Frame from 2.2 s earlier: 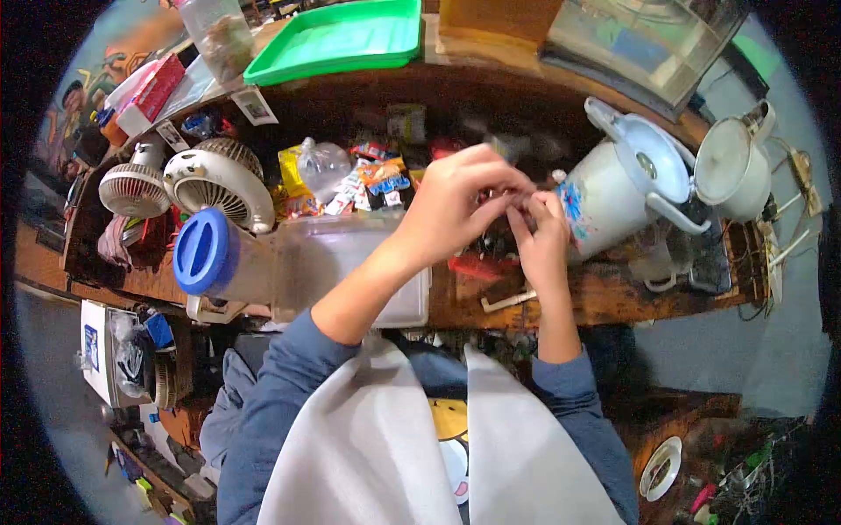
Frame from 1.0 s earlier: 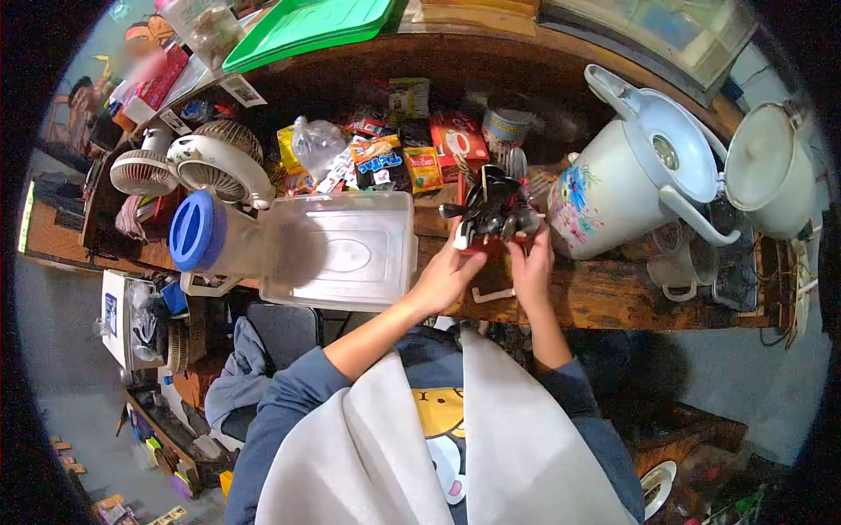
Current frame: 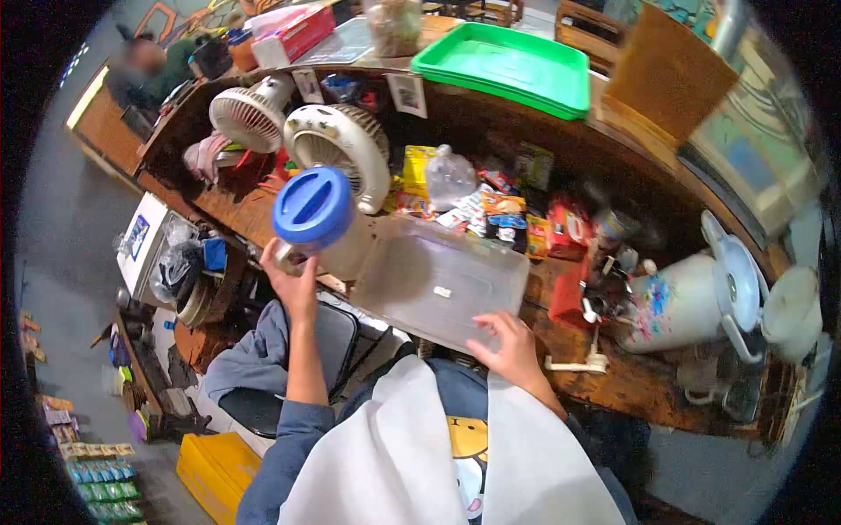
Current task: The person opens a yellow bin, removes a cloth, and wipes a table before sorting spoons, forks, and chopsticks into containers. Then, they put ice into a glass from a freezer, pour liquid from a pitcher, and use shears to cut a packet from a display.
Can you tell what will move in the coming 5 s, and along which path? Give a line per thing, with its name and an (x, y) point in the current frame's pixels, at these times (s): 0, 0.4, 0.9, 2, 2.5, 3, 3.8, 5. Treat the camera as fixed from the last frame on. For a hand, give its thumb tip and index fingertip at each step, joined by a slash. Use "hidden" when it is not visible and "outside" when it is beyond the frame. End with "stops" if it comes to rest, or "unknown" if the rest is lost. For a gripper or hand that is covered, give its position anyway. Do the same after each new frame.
glass mug with blue straw: hidden hidden hidden hidden hidden hidden (125, 245) (114, 297)
white chest freezer lid: (141, 241) (141, 241) (141, 241) (141, 241) (141, 241) (141, 241) (156, 250) (158, 204)
left hand: (314, 255)/(278, 240) (320, 242)/(281, 228) (288, 294)/(279, 276) outside (185, 485)/(182, 488) (113, 385)/(110, 385) (127, 253)/(123, 248) (118, 297)/(114, 294)
right hand: (478, 339)/(485, 322) (409, 340)/(412, 308) (300, 288)/(308, 271) (196, 466)/(183, 448) (164, 433)/(157, 421) (117, 365)/(114, 356) (127, 266)/(127, 255) (96, 234)/(98, 229)

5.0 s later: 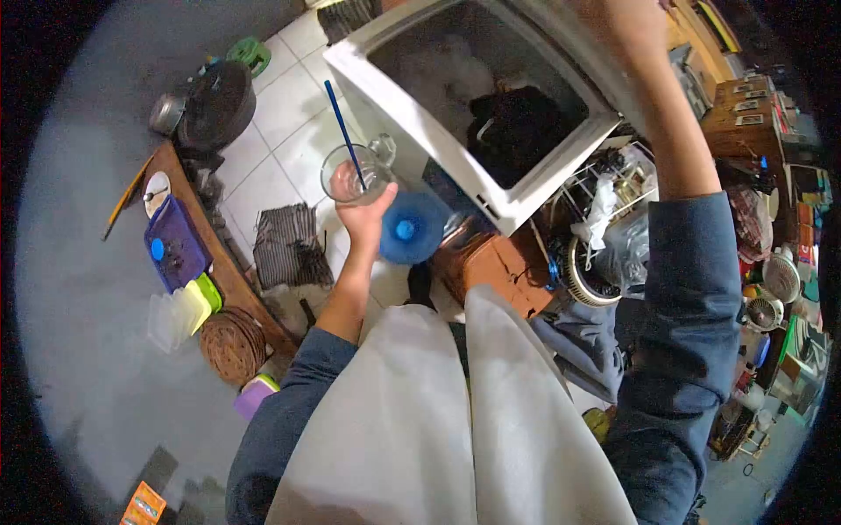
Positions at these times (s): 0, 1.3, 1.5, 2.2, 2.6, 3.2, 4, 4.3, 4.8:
glass mug with blue straw: (356, 175) (345, 57) (372, 31) (383, 35) (392, 44) (380, 50) (389, 49) (395, 49) (399, 38)
white chest freezer lid: (591, 52) (621, 42) stops
clear plastic ice bag: (440, 72) (440, 72) (441, 72) (445, 81) (461, 65) (447, 82) (447, 88) (446, 75) (436, 81)
left hand: (392, 184)/(350, 161) (367, 77)/(351, 40) (386, 56)/(376, 22) (395, 56)/(388, 27) (399, 62)/(394, 37) (393, 66)/(395, 40) (396, 64)/(401, 42) (400, 66)/(409, 42) (408, 56)/(407, 37)
right hand: outside (423, 110)/(427, 94) (420, 106)/(429, 90) (439, 113)/(442, 110) (496, 72)/(500, 79) (450, 87)/(459, 84) (436, 81)/(441, 80) (438, 52)/(437, 48) (449, 72)/(446, 74)

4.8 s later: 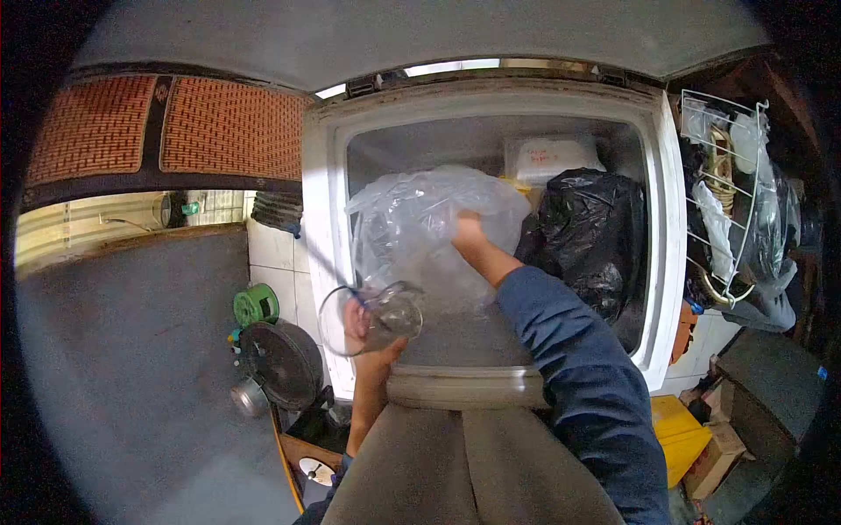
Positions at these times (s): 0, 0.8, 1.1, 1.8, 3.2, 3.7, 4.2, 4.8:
glass mug with blue straw: (371, 318) (352, 356) (366, 363) (418, 294) (370, 394) (362, 368) (433, 410) (463, 411)
clear plastic ice bag: (434, 234) (429, 246) (450, 253) (409, 215) (403, 274) (419, 260) (429, 269) (437, 275)
left hand: (409, 336)/(371, 294) (392, 359)/(348, 316) (404, 361)/(357, 321) (434, 309)/(390, 268) (405, 422)/(384, 354) (418, 408)/(390, 343) (454, 434)/(459, 381) (466, 429)/(472, 376)
right hand: (434, 213)/(431, 211) (441, 264)/(431, 257) (471, 283)/(459, 277) (515, 262)/(507, 235) (476, 265)/(479, 258) (473, 258)/(476, 253) (476, 282)/(477, 274) (483, 281)/(482, 273)

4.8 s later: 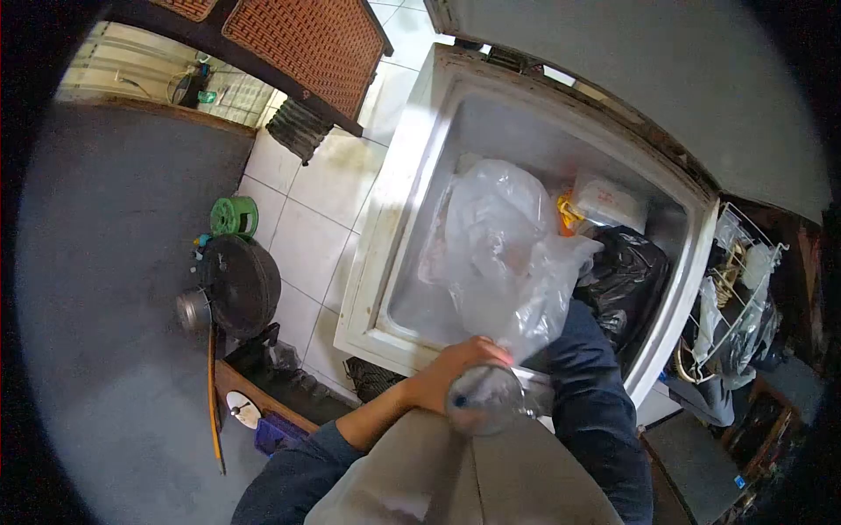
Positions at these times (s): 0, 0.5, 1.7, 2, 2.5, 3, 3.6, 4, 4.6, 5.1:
glass mug with blue straw: (486, 399) (453, 273) (451, 245) (377, 327) (375, 340) (378, 342) (382, 343) (418, 322) (420, 303) (428, 313)
clear plastic ice bag: (513, 262) (516, 227) (525, 197) (521, 213) (516, 219) (517, 214) (543, 216) (549, 214) (549, 214) (511, 218)
metal ice scoop: hidden (600, 268) hidden hidden hidden hidden (472, 242) (464, 259) (457, 267) (461, 271)
left hand: (482, 417)/(507, 367) (468, 310)/(449, 234) (464, 293)/(456, 209) (417, 351)/(393, 279) (412, 364)/(396, 299) (405, 367)/(400, 300) (407, 363)/(397, 303) (432, 368)/(432, 296) (442, 349)/(432, 272) (446, 354)/(430, 278)
right hand: (508, 280)/(507, 273) (626, 276)/(621, 243) (502, 245)/(503, 234) (452, 245)/(460, 226) (435, 245)/(441, 245) (422, 245)/(432, 247) (496, 241)/(492, 242) (489, 282)/(490, 271) (514, 332)/(516, 333) (488, 276)/(491, 278)

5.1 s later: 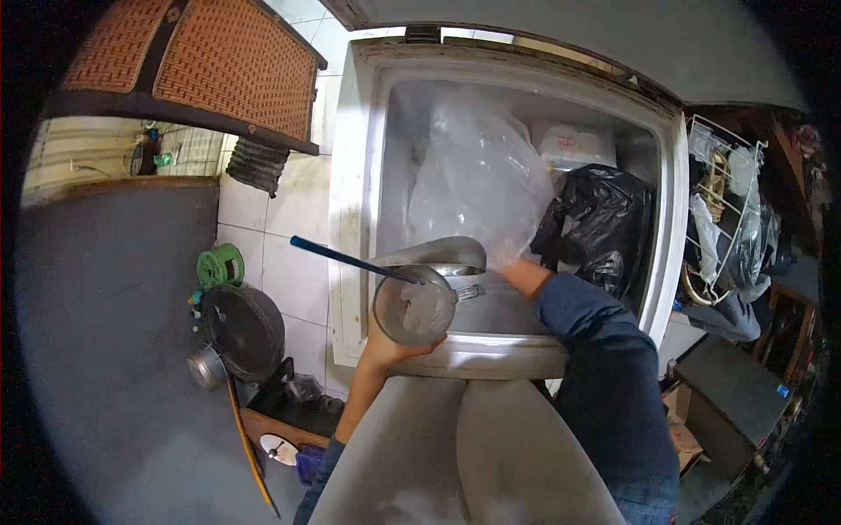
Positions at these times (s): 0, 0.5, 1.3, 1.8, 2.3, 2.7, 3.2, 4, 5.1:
glass mug with blue straw: (415, 306) (402, 325) (470, 254) (508, 260) (449, 309) (442, 313) (423, 281) (533, 298) (409, 356)
clear plastic ice bag: (480, 190) (470, 186) (467, 178) stops
metal ice scoop: (436, 256) (428, 266) (463, 210) (507, 207) (440, 252) (442, 256) (420, 233) (551, 245) (520, 150)
left hand: (444, 343)/(407, 271) (441, 336)/(405, 272) (477, 284)/(439, 237) (532, 293)/(483, 236) (460, 334)/(403, 280) (440, 325)/(426, 296) (456, 306)/(407, 261) (559, 334)/(514, 275) (458, 355)/(429, 289)
right hand: (477, 254)/(481, 256) (483, 266)/(487, 268) (549, 260)/(544, 257) (569, 266)/(567, 247) (497, 292)/(491, 292) (468, 305)/(469, 303) (476, 282)/(475, 270) (618, 341)/(630, 321) (524, 169)/(545, 148)

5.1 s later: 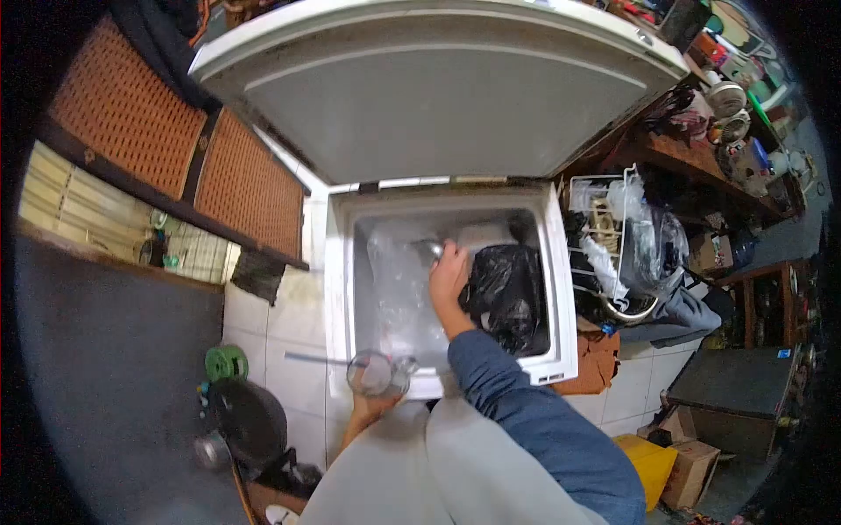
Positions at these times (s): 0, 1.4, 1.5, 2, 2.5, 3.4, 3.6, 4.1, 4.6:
glass mug with blue straw: (377, 375) (346, 418) (360, 446) (397, 493) (498, 451) (671, 432) (683, 408) (741, 328) (759, 296)
white chest freezer lid: (440, 94) (448, 145) (455, 226) (459, 296) (466, 277) stops
left hand: (407, 373)/(385, 334) (363, 443)/(347, 412) (384, 470)/(360, 431) (416, 510)/(397, 477) (498, 480)/(502, 433) (674, 451)/(671, 424) (687, 427)/(681, 401) (745, 346)/(739, 321) (763, 310)/(757, 291)
right hand: (436, 260)/(445, 244) (548, 179)/(590, 115) (545, 311)/(593, 259) (497, 390)/(494, 378) (557, 440)/(567, 432) (680, 454)/(683, 452) (689, 436)/(691, 433) (740, 355)/(741, 352) (764, 319)/(765, 316)

